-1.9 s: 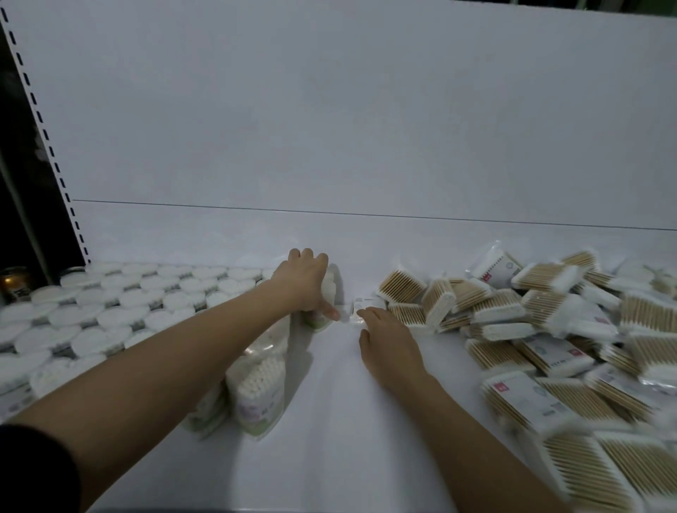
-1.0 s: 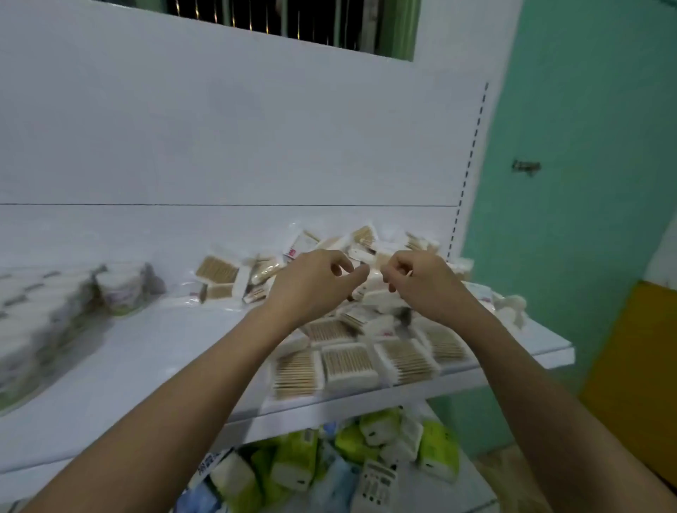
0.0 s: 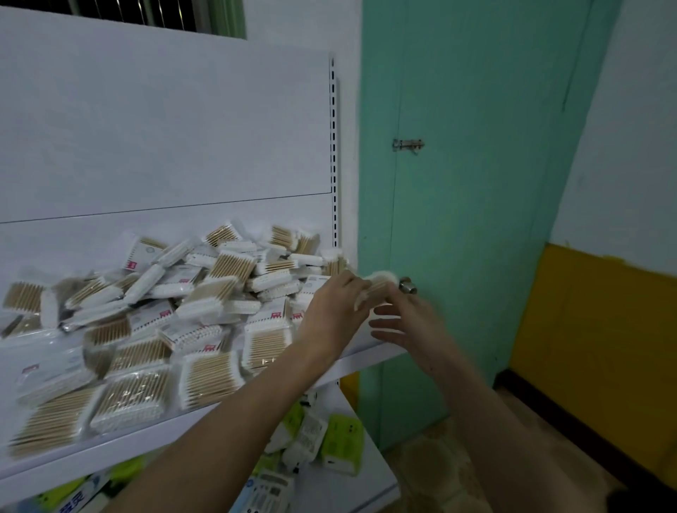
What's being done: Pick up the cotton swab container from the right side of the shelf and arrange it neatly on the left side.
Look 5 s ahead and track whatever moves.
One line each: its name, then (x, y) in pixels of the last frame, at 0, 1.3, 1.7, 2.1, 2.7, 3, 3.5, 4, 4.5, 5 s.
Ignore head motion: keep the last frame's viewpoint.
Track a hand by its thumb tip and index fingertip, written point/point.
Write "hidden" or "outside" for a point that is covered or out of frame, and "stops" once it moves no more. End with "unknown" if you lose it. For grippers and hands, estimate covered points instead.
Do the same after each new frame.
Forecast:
cotton swab container with green label: (376, 290) outside outside outside outside stops
cotton swab container with green label: (334, 261) (334, 261) (334, 261) (334, 261) (334, 261) (334, 261) (334, 261) (334, 261) (331, 263) (332, 233)
left hand: (369, 297)/(367, 281) outside outside outside outside outside (199, 322)/(193, 285) (245, 304)/(223, 264) (337, 257)/(327, 238) (343, 217)/(325, 211)
right hand: (386, 287)/(379, 301) outside outside outside outside (12, 294)/(10, 319) (228, 280)/(228, 289) (281, 267)/(273, 264) (358, 254)/(356, 258) (344, 238)/(348, 231)

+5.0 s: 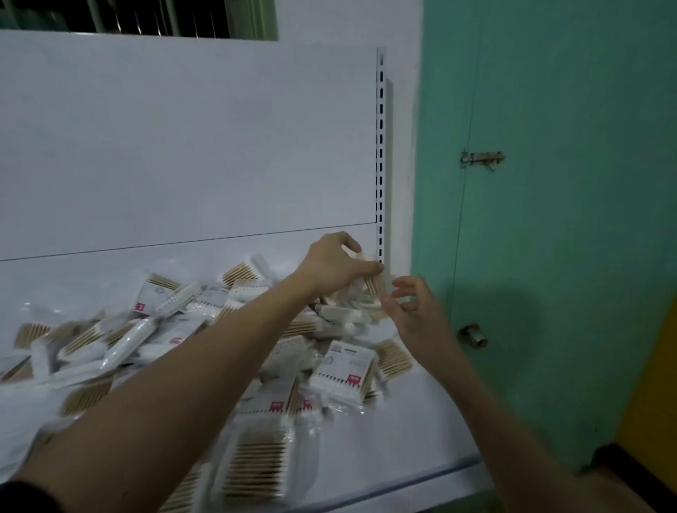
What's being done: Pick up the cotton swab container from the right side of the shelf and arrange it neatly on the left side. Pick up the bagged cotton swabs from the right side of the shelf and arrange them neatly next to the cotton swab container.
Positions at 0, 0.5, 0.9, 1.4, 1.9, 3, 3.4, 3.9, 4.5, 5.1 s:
cotton swab container with green label: (369, 281) (278, 294) (97, 317) outside outside outside stops
clear heart-shaped cotton swab container: (306, 279) (306, 279) (306, 279) (306, 279) (306, 279) (306, 279) (306, 279) (312, 277) (289, 261) (246, 255)
left hand: (383, 264)/(361, 253) (240, 246)/(240, 269) (5, 327)/(5, 299) outside outside (49, 301)/(56, 301) (270, 275)/(270, 257) (313, 285)/(309, 252) (291, 270)/(286, 238) (250, 280)/(237, 241)
right hand: (383, 293)/(390, 283) (295, 297)/(282, 289) (99, 317)/(92, 305) outside outside (109, 295)/(109, 321) (321, 257)/(315, 266) (345, 262)/(339, 269) (361, 289)/(367, 284) (264, 251)/(262, 244)

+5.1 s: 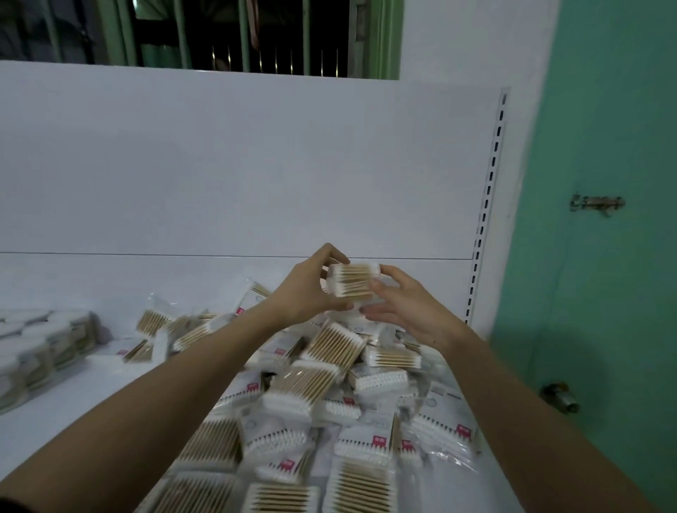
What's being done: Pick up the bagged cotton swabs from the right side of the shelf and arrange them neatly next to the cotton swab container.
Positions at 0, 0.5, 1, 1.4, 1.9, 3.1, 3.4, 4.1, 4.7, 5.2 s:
clear heart-shaped cotton swab container: (353, 280) (208, 293) outside outside outside hidden hidden hidden outside outside
clear heart-shaped cotton swab container: hidden hidden hidden hidden hidden hidden (436, 333) (402, 286) (69, 337) outside
left hand: (355, 305)/(346, 266) (207, 310)/(206, 261) outside outside outside (430, 311)/(422, 295) (462, 329)/(428, 308) (395, 258)/(398, 289) (52, 343)/(83, 296) outside
right hand: (369, 279)/(365, 271) (213, 280)/(208, 256) outside/(8, 378) outside/(8, 427) (1, 432)/(7, 419) (468, 304)/(473, 316) (473, 325)/(475, 333) (407, 296)/(404, 278) (49, 358)/(81, 330) outside

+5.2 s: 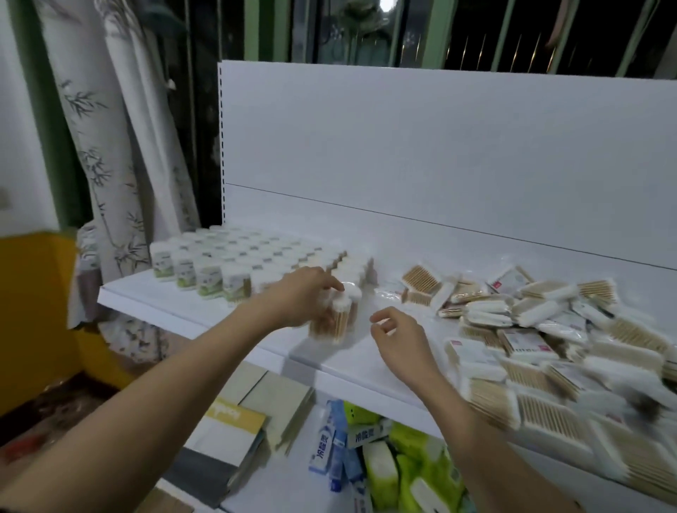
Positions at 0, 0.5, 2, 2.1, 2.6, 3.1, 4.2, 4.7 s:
bag of wooden cotton swabs: hidden hidden (433, 246) (419, 241) (400, 246) (380, 240) (390, 269) (392, 275)
left hand: (325, 299)/(342, 285) (315, 302)/(334, 283) (421, 259)/(418, 248) (406, 252)/(408, 240) (399, 240)/(403, 214) (374, 236)/(383, 231) (386, 255)/(394, 257) (412, 248)/(418, 239)
right hand: (374, 322)/(368, 319) (368, 321)/(363, 316) (451, 242)/(449, 249) (444, 229)/(440, 250) (412, 239)/(405, 232) (397, 269)/(397, 270) (401, 298)/(403, 289) (427, 232)/(422, 242)

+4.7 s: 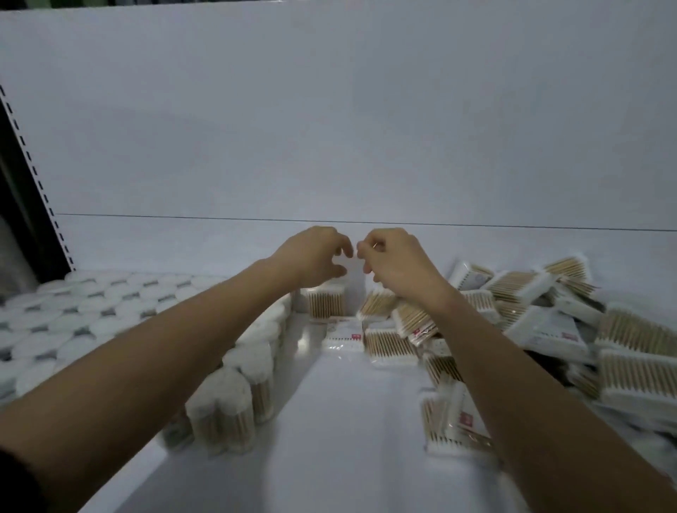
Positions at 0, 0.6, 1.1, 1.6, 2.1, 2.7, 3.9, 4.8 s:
bag of wooden cotton swabs: hidden (472, 469) outside (469, 448) (425, 373) (315, 303) hidden (363, 337)
bag of cotton swabs with red logo: (465, 418) (465, 418) (465, 418) (465, 418) (465, 418) (465, 418) (465, 418) (500, 436)
left hand: (345, 266)/(350, 250) (518, 491)/(516, 460) outside (454, 505)/(450, 477) (425, 367)/(429, 316) (311, 289)/(314, 276) (394, 295)/(392, 287) (478, 451)/(491, 416)
right hand: (360, 242)/(356, 257) (463, 347)/(467, 361) (617, 447)/(598, 439) (521, 469)/(510, 453) (439, 351)/(424, 333) (343, 347)/(336, 341) (415, 303)/(434, 326) (522, 449)/(510, 411)

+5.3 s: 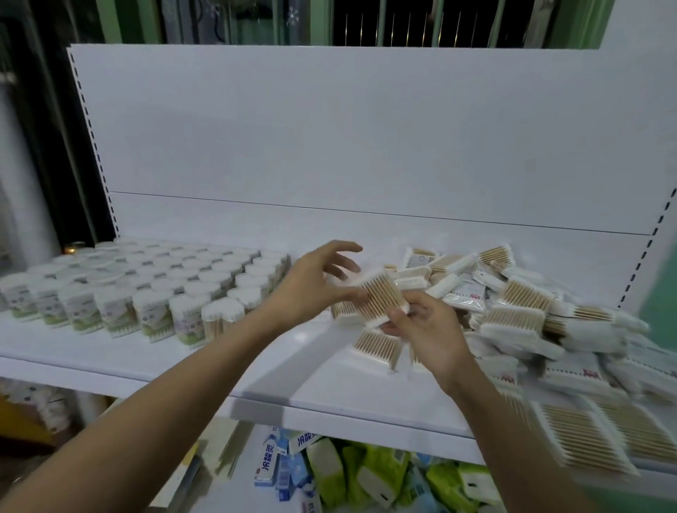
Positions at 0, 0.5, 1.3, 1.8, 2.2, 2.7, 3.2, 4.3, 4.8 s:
bag of cotton swabs with red logo: (379, 296) (306, 260) (310, 280) (311, 279) (312, 278) (312, 278) hidden hidden hidden
bag of wooden cotton swabs: (378, 348) (378, 348) (378, 348) (378, 348) (382, 344) (360, 318) (332, 302) (309, 287) hidden
bag of cotton swabs with white label: (313, 304) (313, 304) (310, 319) (313, 316) (313, 316) hidden hidden (310, 323) (313, 323)
left hand: (365, 295)/(364, 253) (295, 250)/(301, 239) (309, 260)/(314, 257) (343, 281)/(345, 273) (399, 360)/(374, 323) (353, 345)/(362, 296) (324, 298)/(324, 270) (301, 270)/(314, 265) (330, 273)/(330, 261)
right hand: (389, 312)/(388, 300) (326, 305)/(330, 302) (301, 318)/(301, 305) (365, 279)/(374, 293) (402, 322)/(405, 329) (378, 316)/(378, 303) (336, 321)/(330, 305) (315, 303)/(322, 306) (339, 287)/(349, 304)

